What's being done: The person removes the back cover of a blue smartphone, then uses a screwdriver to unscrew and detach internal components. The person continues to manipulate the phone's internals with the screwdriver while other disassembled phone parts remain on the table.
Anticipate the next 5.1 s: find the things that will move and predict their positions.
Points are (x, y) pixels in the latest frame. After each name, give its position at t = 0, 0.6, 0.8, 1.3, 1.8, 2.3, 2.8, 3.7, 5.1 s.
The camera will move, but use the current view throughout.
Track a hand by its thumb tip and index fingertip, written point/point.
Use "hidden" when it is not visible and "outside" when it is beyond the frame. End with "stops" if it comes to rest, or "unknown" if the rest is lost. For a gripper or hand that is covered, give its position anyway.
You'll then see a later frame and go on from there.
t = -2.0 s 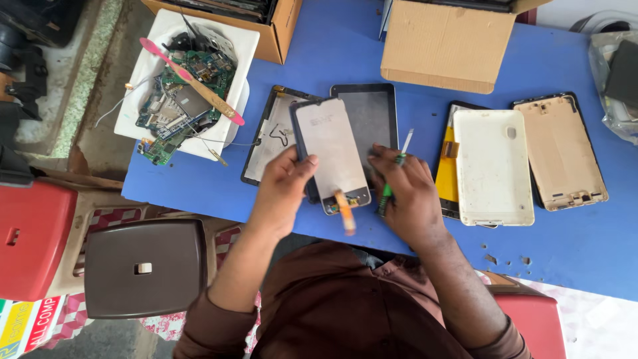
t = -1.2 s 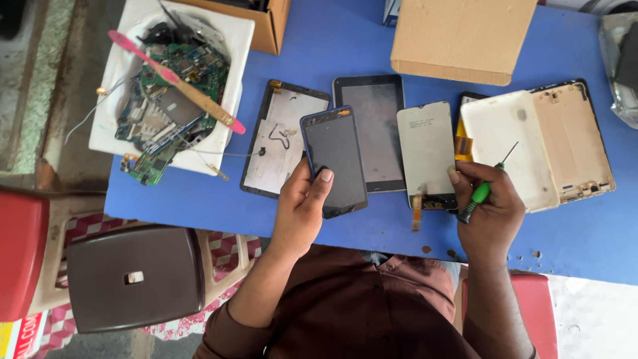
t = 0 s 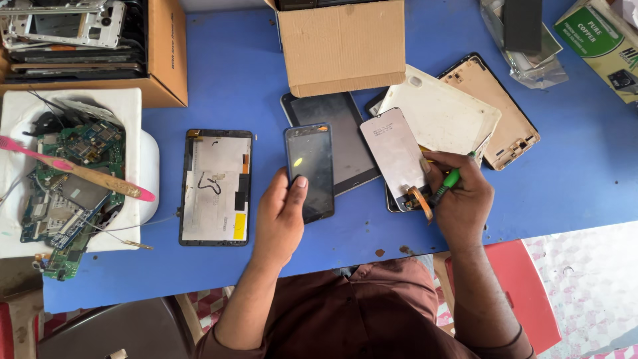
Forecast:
blue smartphone body: (310, 172) (292, 167) (286, 185) (272, 187) (260, 192) (266, 193) (284, 180) (271, 193) (270, 194)
blue phone back cover: hidden hidden hidden hidden (256, 197) hidden hidden (274, 192) (273, 193)
green-handled screwdriver: (454, 177) (452, 192) (439, 183) (378, 234) (338, 218) (359, 203) (370, 215) (357, 236) (351, 238)
phone display panel with orange ribbon cable: (396, 159) (387, 173) (376, 163) (354, 168) (361, 165) stops
left hand: (303, 178)/(311, 180) (285, 177)/(293, 167) (286, 200)/(288, 190) (274, 210)/(280, 169) (291, 224)/(256, 166) (302, 222)/(257, 163) (307, 214)/(274, 174) (292, 213)/(254, 156) (285, 213)/(242, 154)
right hand: (427, 164)/(433, 157) (421, 178)/(432, 171) (411, 173)/(417, 160) (346, 212)/(354, 196) (308, 230)/(305, 204) (335, 219)/(336, 171) (341, 225)/(348, 206) (322, 237)/(330, 234) (315, 236)/(317, 225)

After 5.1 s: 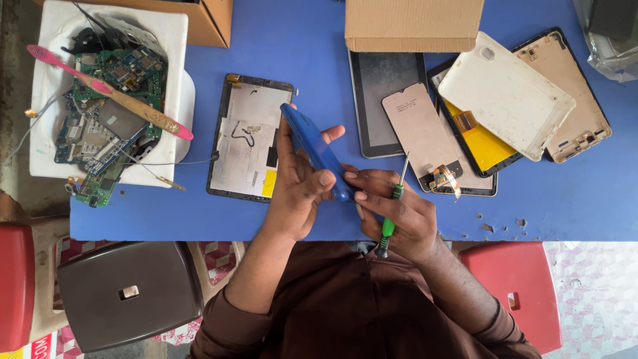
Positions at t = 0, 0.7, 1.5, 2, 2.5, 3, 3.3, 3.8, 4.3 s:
blue smartphone body: (315, 153) (315, 151) (326, 149) (327, 150) (328, 153) (328, 159) (332, 165) (317, 164) (317, 172)
blue phone back cover: (319, 152) (317, 151) (328, 148) (330, 150) (332, 154) (349, 149) (368, 132) (394, 127) (404, 125)
green-handled screwdriver: (393, 212) (387, 213) (398, 214) (400, 213) (401, 210) (419, 206) (448, 192) (469, 174) (463, 182)
small black plastic phone cover strip: hidden hidden hidden hidden hidden hidden (348, 212) (329, 206) (321, 213)
left hand: (331, 174)/(289, 107) (336, 176)/(288, 104) (360, 182)/(288, 104) (365, 189)/(288, 103) (365, 195)/(282, 105) (357, 206)/(292, 111) (335, 196)/(319, 118) (315, 175)/(319, 124) (303, 153)/(326, 135)
right hand: (353, 204)/(360, 193) (356, 195)/(360, 189) (360, 199)/(370, 191) (367, 200)/(379, 194) (371, 201)/(378, 186) (377, 195)/(397, 188) (418, 174)/(435, 174) (439, 154)/(455, 151) (443, 161)/(453, 156)

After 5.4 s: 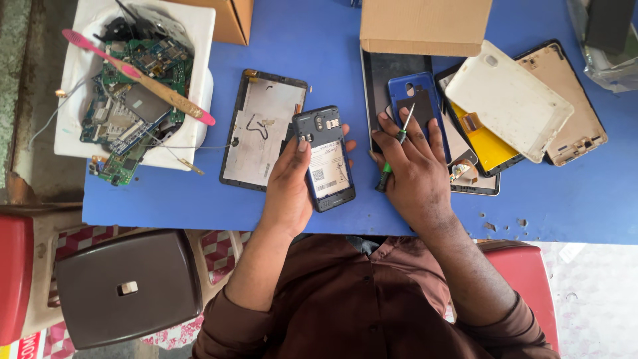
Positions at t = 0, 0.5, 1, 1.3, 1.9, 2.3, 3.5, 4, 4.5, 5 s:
blue smartphone body: (325, 159) (322, 158) (326, 147) (339, 137) (371, 110) (367, 111) (370, 116) (366, 117) (365, 104) (370, 100)
blue phone back cover: (417, 115) (438, 116) (452, 121) stops
green-handled screwdriver: (394, 155) (413, 153) (422, 199) (387, 181) (416, 181) (412, 164) (410, 173) (415, 173) (428, 165) (456, 166)
small black plastic phone cover strip: (336, 200) (332, 199) (340, 187) (355, 180) (379, 160) (370, 159) (372, 161) (376, 165) (391, 142) (409, 141)
left hand: (301, 138)/(328, 120) (307, 141)/(326, 123) (306, 135)/(329, 113) (343, 148)/(339, 106) (381, 125)/(352, 56) (368, 116)/(366, 66) (383, 135)/(362, 64) (383, 140)/(352, 61) (380, 150)/(364, 50) (372, 134)/(373, 43)
right hand: (379, 152)/(379, 134) (393, 150)/(398, 132) (378, 191)/(397, 162) (347, 198)/(360, 162) (382, 173)/(393, 160) (364, 171)/(385, 148) (366, 174)/(385, 156) (376, 173)/(392, 153) (381, 171)/(411, 139) (393, 173)/(442, 137)

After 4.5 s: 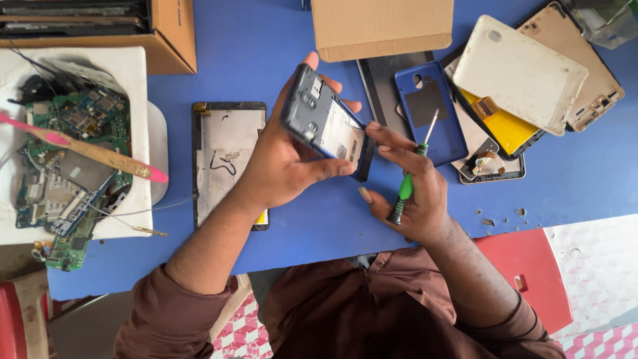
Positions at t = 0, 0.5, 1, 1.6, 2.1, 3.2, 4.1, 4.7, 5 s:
blue smartphone body: (327, 122) (332, 118) (337, 121) (360, 168) (366, 170) (335, 143) (340, 147) (346, 135) (347, 135)
green-handled screwdriver: (410, 177) (441, 173) (434, 173) (448, 162) (441, 163) (401, 125) (404, 142) (417, 139) (421, 142)
small black plastic phone cover strip: (365, 160) (384, 157) (391, 150) (412, 136) (407, 130) hidden hidden hidden hidden
left hand: (353, 174)/(313, 60) (340, 162)/(322, 52) (348, 179)/(336, 67) (373, 202)/(384, 148) (363, 166)/(388, 133) (359, 188)/(347, 81) (358, 194)/(354, 95) (360, 188)/(333, 75) (359, 188)/(339, 81)
right hand: (360, 189)/(386, 152) (374, 188)/(419, 145) (373, 179)/(418, 138) (401, 153)/(433, 127) (403, 143)/(426, 132) (360, 130)/(364, 94) (360, 138)/(371, 114) (369, 150)/(381, 108) (375, 153)/(386, 112)

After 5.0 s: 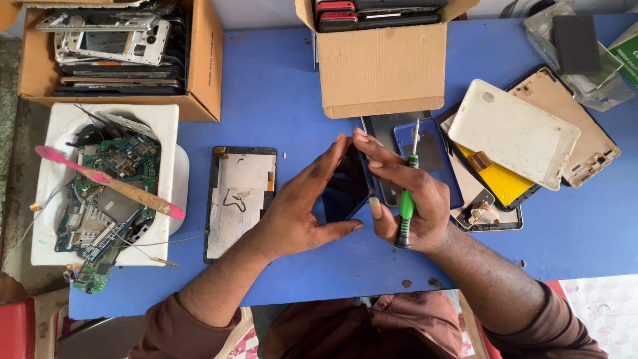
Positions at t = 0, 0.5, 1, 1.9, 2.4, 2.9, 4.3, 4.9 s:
blue smartphone body: (347, 184) (352, 185) (353, 187) (348, 186) (349, 190) (350, 194) (318, 181) (310, 149)
green-handled screwdriver: (409, 192) (415, 198) (407, 202) (413, 189) (407, 192) (404, 193) (394, 164) (383, 164)
small black plastic phone cover strip: hidden hidden hidden hidden hidden hidden (343, 141) (347, 162)
left hand: (360, 232)/(340, 140) (362, 221)/(344, 144) (362, 218)/(345, 144) (365, 225)/(349, 144) (366, 231)/(351, 146) (364, 228)/(352, 146) (297, 153)/(315, 144) (231, 123)/(297, 123)
right hand: (369, 201)/(378, 166) (375, 206)/(385, 173) (380, 201)/(380, 173) (373, 197)/(384, 163) (368, 190)/(377, 166) (368, 183)/(377, 168) (364, 172)/(360, 160) (354, 180)/(357, 165)

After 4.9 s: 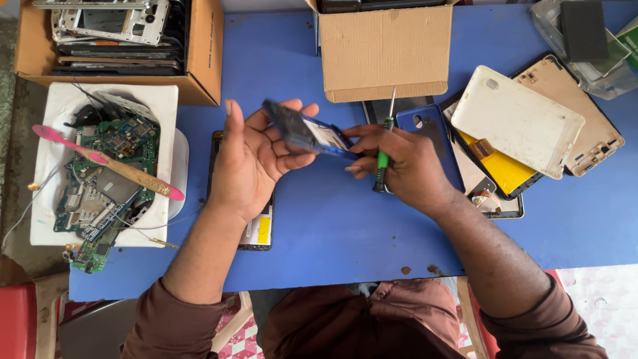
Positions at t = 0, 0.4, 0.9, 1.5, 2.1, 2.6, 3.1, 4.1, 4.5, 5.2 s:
blue smartphone body: (310, 133) (308, 123) (303, 129) (303, 140) (305, 145) (273, 122) (263, 130) (268, 136) stops
green-handled screwdriver: (385, 150) (375, 160) (383, 159) (390, 154) (392, 153) (397, 146) (367, 157) (382, 171) (385, 207) (362, 224)
small black plastic phone cover strip: (348, 146) (343, 153) (350, 146) (354, 148) (355, 148) (363, 139) (343, 133) (326, 110) stops
left hand: (229, 102)/(297, 105) (345, 172)/(304, 100) (340, 175)/(302, 94) (342, 189)/(307, 102) (342, 187)/(312, 112) (313, 152)/(268, 80) (270, 131)/(274, 97) (272, 124)/(288, 110) (256, 118)/(281, 105) (262, 123)/(281, 104)
right hand: (355, 165)/(358, 150) (342, 178)/(355, 158) (341, 179)/(352, 135) (344, 190)/(357, 133) (347, 188)/(357, 129) (346, 173)/(367, 122) (347, 165)/(349, 154) (363, 163)/(355, 138) (362, 194)/(360, 177) (340, 210)/(333, 201)

